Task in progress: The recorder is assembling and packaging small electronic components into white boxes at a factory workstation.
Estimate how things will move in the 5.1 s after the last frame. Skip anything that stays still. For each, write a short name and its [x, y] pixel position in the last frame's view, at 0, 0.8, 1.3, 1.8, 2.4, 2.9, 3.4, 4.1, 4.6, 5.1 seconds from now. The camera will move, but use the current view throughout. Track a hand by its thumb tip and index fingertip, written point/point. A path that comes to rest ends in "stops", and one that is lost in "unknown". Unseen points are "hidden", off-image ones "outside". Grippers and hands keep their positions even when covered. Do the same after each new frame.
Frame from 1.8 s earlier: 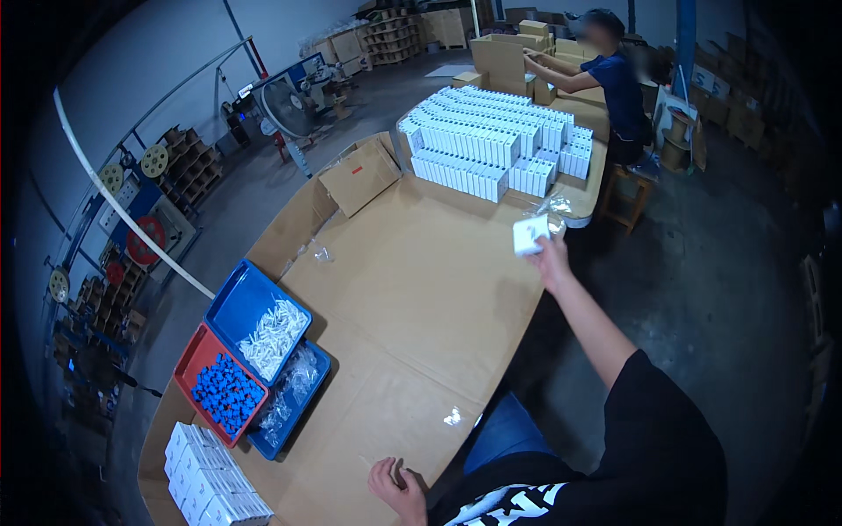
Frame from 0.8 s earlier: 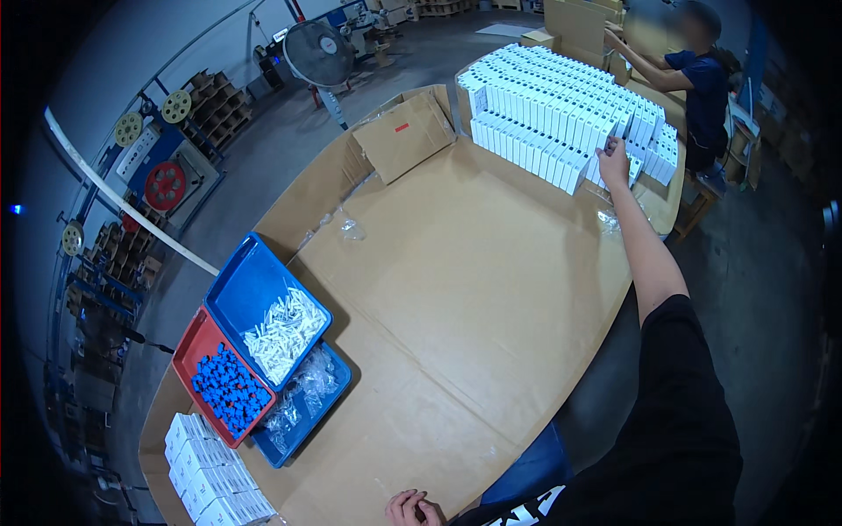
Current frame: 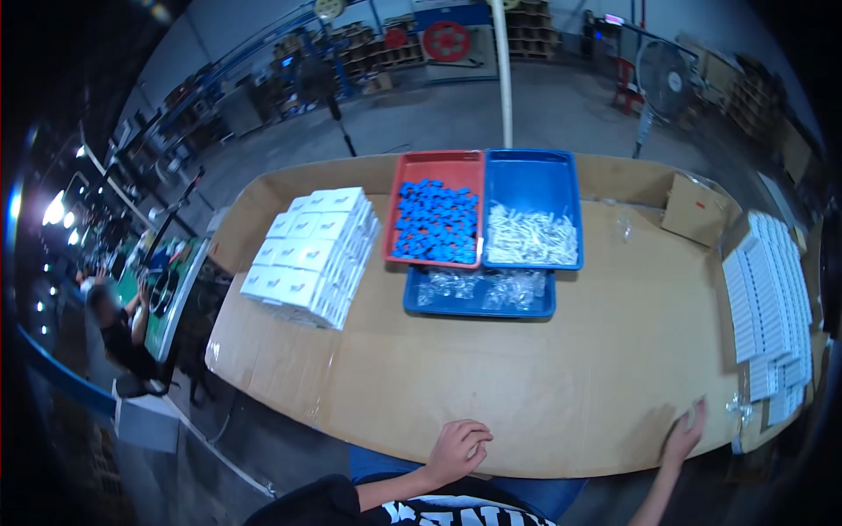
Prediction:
white plastic box base with moulded interior: hidden hidden hidden hidden [330, 202] [297, 179] [376, 286] [456, 430] [452, 441] [458, 444]
white square box lid with logo: [322, 199] [322, 199] [322, 199] [322, 199] [320, 198] [283, 178] [363, 304] [457, 445] [460, 446] [462, 452]
left hand: [484, 443]/[488, 437] [334, 375]/[333, 364] [292, 361]/[284, 351] [296, 364]/[289, 354] [297, 363]/[289, 353] [295, 363]/[289, 354] [292, 357]/[287, 352] [321, 370]/[322, 366] [449, 423]/[476, 421] [454, 429]/[479, 432]
right hand: [689, 416]/[701, 401] [520, 390]/[519, 375] [360, 205]/[367, 198] [334, 198]/[350, 187] [329, 192]/[345, 184] [303, 171]/[304, 159] [395, 270]/[397, 239] [472, 429]/[476, 395] [457, 449]/[471, 415] [444, 468]/[466, 427]

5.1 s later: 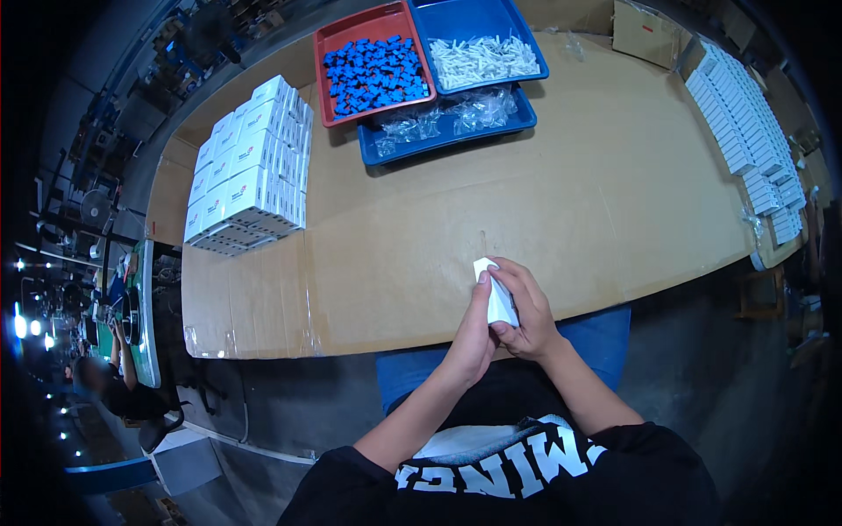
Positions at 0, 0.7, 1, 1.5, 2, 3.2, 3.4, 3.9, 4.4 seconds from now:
white plastic box base with moulded interior: [491, 293] [489, 293] [488, 293] [487, 293] [487, 293] [462, 275] [461, 274] [459, 285] [463, 285]
white square box lid with logo: [501, 299] [499, 299] [498, 298] [497, 298] [496, 298] [471, 278] [471, 277] [470, 290] [475, 287]
left hand: [479, 275]/[506, 274] [475, 278]/[502, 277] [477, 278]/[502, 278] [477, 279]/[501, 277] [475, 280]/[498, 279] [465, 276]/[448, 247] [464, 279]/[449, 250] [463, 290]/[448, 256] [474, 298]/[443, 247]
right hand: [489, 327]/[493, 266] [499, 324]/[493, 270] [500, 320]/[492, 271] [503, 320]/[492, 271] [504, 321]/[492, 271] [478, 305]/[473, 270] [480, 305]/[472, 271] [481, 307]/[473, 274] [491, 285]/[477, 265]

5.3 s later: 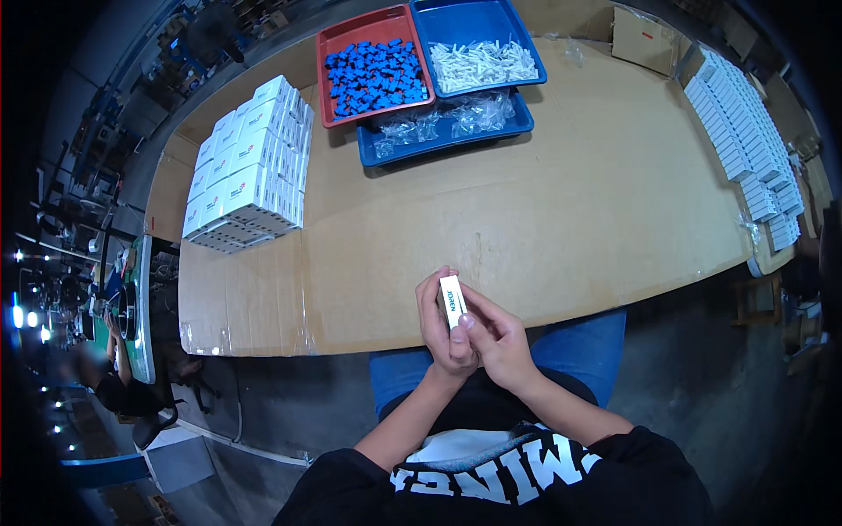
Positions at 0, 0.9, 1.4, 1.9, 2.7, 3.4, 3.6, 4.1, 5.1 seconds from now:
white plastic box base with moulded interior: [453, 302] [452, 294] [465, 307] [478, 307] [452, 281] [459, 282] [459, 283] [461, 283] [481, 291]
white square box lid with logo: [463, 302] [463, 292] [488, 307] [498, 311] [472, 286] [470, 282] [471, 284] [473, 286] [493, 289]
left hand: [458, 329]/[438, 270] [464, 326]/[433, 260] [450, 281]/[492, 279] [466, 285]/[504, 285] [452, 285]/[456, 267] [465, 284]/[456, 266] [466, 285]/[454, 268] [466, 289]/[460, 271] [494, 326]/[461, 250]
right hand: [460, 321]/[459, 284] [476, 306]/[467, 277] [475, 343]/[476, 282] [481, 348]/[491, 284] [486, 316]/[480, 274] [482, 311]/[478, 281] [483, 312]/[479, 283] [482, 315]/[481, 284] [498, 293]/[483, 280]

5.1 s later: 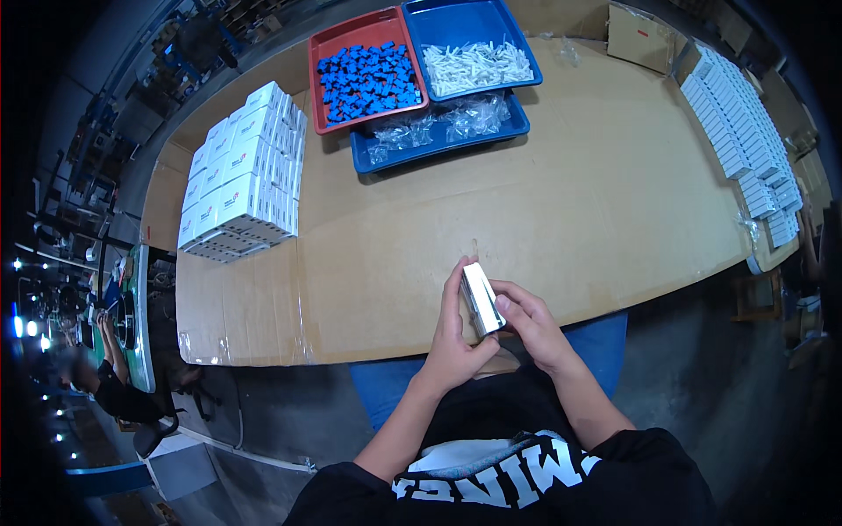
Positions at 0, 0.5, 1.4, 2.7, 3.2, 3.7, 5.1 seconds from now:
white plastic box base with moulded interior: [479, 299] [494, 292] [531, 272] [449, 338] [469, 331] [455, 341] [475, 318]
white square box lid with logo: [491, 296] [506, 296] [544, 277] [465, 341] [457, 335] [469, 339] [490, 314]
left hand: [493, 333]/[458, 258] [494, 298]/[481, 259] [533, 276]/[508, 240] [439, 389]/[424, 287] [475, 362]/[448, 289] [448, 367]/[444, 301] [446, 307]/[493, 297]
right hand: [496, 300]/[480, 286] [504, 325]/[507, 279] [541, 307]/[540, 266] [507, 344]/[480, 303] [470, 340]/[470, 297] [471, 343]/[459, 309] [477, 356]/[478, 299]

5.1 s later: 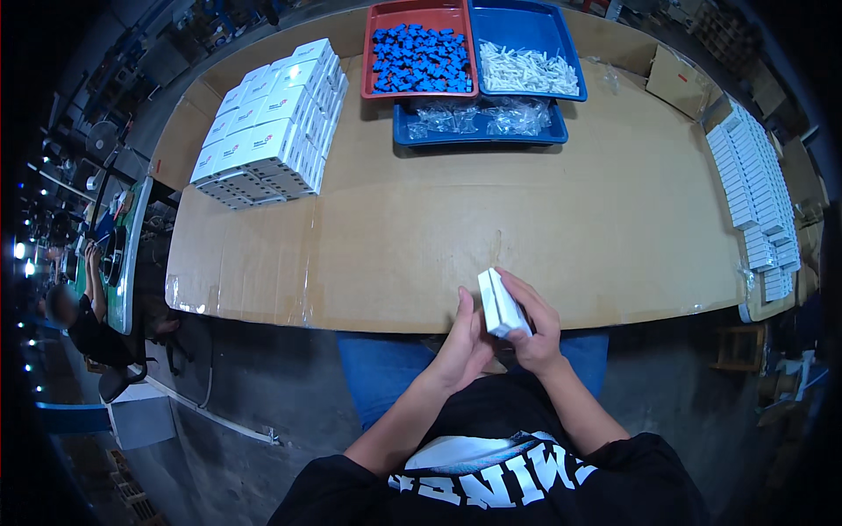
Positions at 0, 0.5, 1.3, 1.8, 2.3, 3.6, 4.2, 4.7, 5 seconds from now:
white plastic box base with moulded interior: [493, 304] [458, 288] [467, 290] [466, 291] [465, 290] [466, 290] [464, 308] [448, 292] [442, 272]
white square box lid with logo: [508, 302] [472, 287] [477, 291] [478, 294] [477, 295] [476, 296] [486, 296] [505, 278] [520, 254]
left hand: [463, 290]/[506, 290] [462, 291]/[447, 264] [475, 297]/[467, 276] [472, 298]/[470, 278] [462, 288]/[474, 282] [448, 305]/[446, 257] [429, 322]/[450, 262] [409, 278]/[438, 250] [415, 280]/[415, 248]
right hand: [490, 341]/[497, 286] [485, 322]/[480, 287] [489, 320]/[487, 291] [490, 321]/[485, 295] [488, 319]/[486, 294] [467, 326]/[475, 285] [490, 326]/[486, 292] [514, 286]/[509, 264] [533, 281]/[545, 255]

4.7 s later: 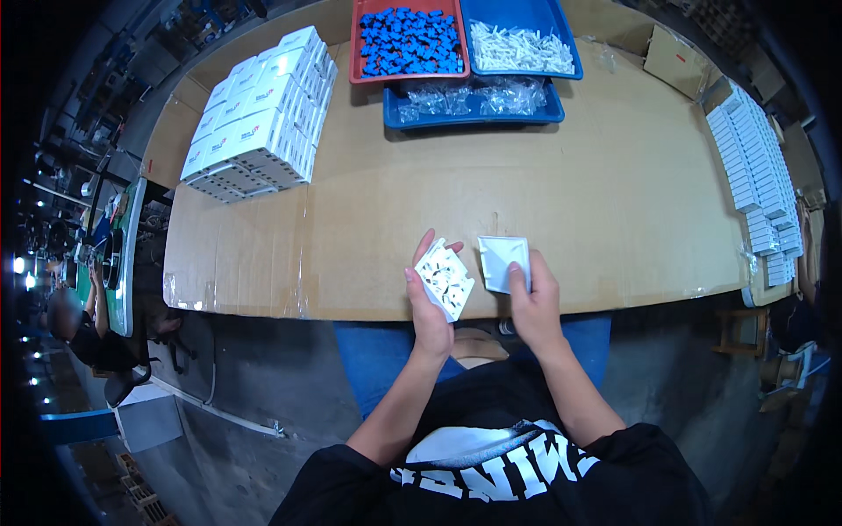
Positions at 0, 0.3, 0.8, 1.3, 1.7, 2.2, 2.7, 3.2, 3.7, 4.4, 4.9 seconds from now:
white plastic box base with moulded interior: [443, 279] [438, 258] [442, 228] [438, 218] stops
white square box lid with logo: [504, 263] [519, 237] [511, 234] [504, 210] stops
small clear bag of screws: hidden hidden hidden hidden hidden [477, 105] [452, 233] [474, 263] [468, 266] [467, 272] [477, 273]
left hand: [405, 266]/[435, 235] [412, 267]/[411, 234] [451, 261]/[450, 240] [445, 249]/[443, 234] [450, 250]/[444, 225] [452, 248]/[443, 220] [446, 226]/[448, 216] [452, 250]/[465, 241] [458, 276]/[465, 235] [472, 285]/[467, 248] [492, 293]/[480, 257]
right hand: [513, 271]/[508, 248] [533, 265]/[546, 238] [508, 261]/[511, 245] [502, 190]/[503, 186] [476, 104]/[474, 101] [476, 111]/[478, 107] [468, 245]/[472, 238] [481, 268]/[477, 266] [487, 276]/[480, 283] [484, 286]/[476, 287] [501, 281]/[490, 273]

